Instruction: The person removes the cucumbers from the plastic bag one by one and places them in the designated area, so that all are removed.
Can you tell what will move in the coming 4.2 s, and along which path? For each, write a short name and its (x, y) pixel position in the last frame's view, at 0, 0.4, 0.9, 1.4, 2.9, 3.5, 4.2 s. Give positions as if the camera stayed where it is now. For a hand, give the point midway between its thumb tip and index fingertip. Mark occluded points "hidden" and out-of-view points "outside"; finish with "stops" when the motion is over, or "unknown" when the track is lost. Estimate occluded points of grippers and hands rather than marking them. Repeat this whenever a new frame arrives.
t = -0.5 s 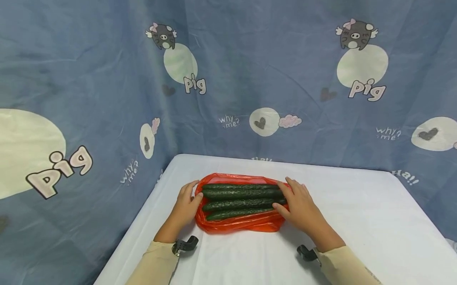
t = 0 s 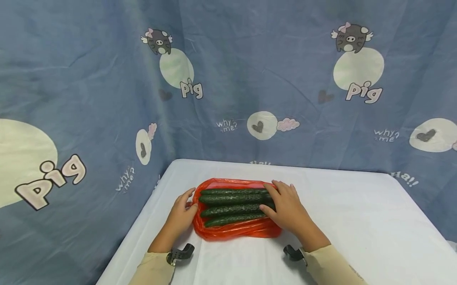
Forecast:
right hand: (255, 194) (250, 192) (242, 187) (232, 191) (229, 198) stops

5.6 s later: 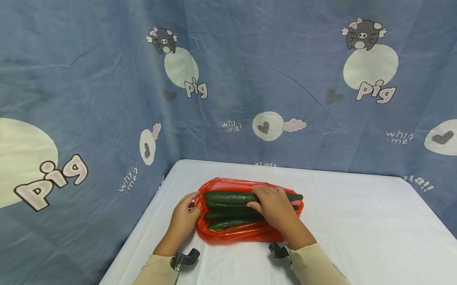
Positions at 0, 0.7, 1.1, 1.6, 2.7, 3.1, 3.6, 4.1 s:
long dark green cucumber: (251, 198) (266, 198) (280, 199) (292, 200) (325, 199) (334, 199) (345, 199) (353, 202)
right hand: (243, 201) (257, 198) (269, 200) (279, 200) (310, 198) (317, 198) (327, 197) (334, 198)

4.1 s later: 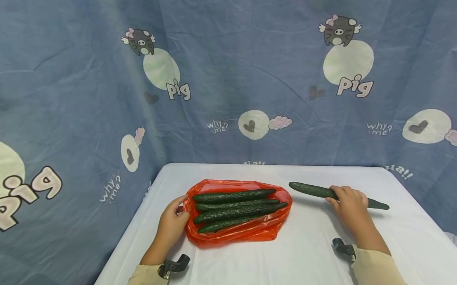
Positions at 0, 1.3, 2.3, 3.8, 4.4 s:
long dark green cucumber: (338, 195) (346, 202) (347, 206) stops
right hand: (321, 193) (329, 199) (324, 197) (272, 198) (251, 199)

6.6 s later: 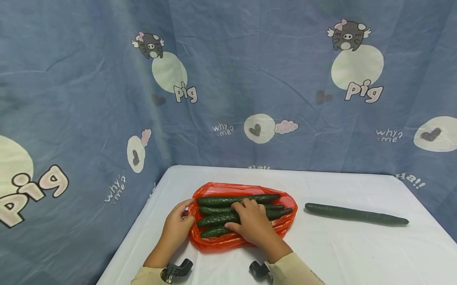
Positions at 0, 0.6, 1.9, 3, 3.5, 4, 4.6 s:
long green cucumber with thin stem: (243, 217) (243, 217) (243, 217) (252, 212) (264, 218) (279, 226) (299, 231)
right hand: (222, 216) (224, 217) (224, 215) (233, 212) (244, 217) (257, 226) (274, 230)

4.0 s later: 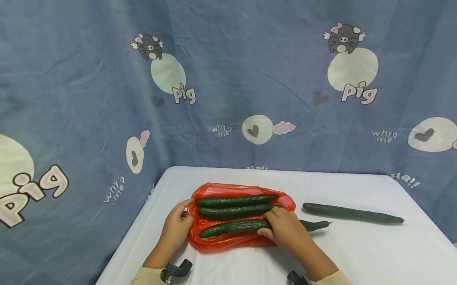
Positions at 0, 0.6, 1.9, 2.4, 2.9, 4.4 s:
long green cucumber with thin stem: (277, 226) (297, 230) (335, 225) (346, 223) (351, 223) (355, 226)
right hand: (255, 226) (272, 229) (305, 221) (315, 218) (322, 218) (322, 219)

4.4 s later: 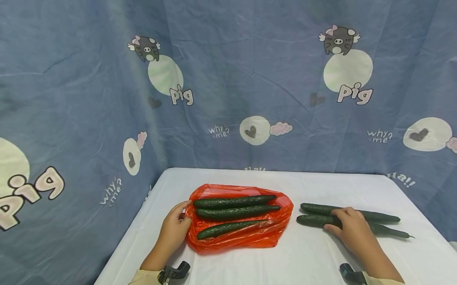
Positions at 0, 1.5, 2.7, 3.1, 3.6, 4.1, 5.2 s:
right hand: (319, 219) (299, 220) (258, 217) (247, 216) (239, 216) (231, 220) (226, 229)

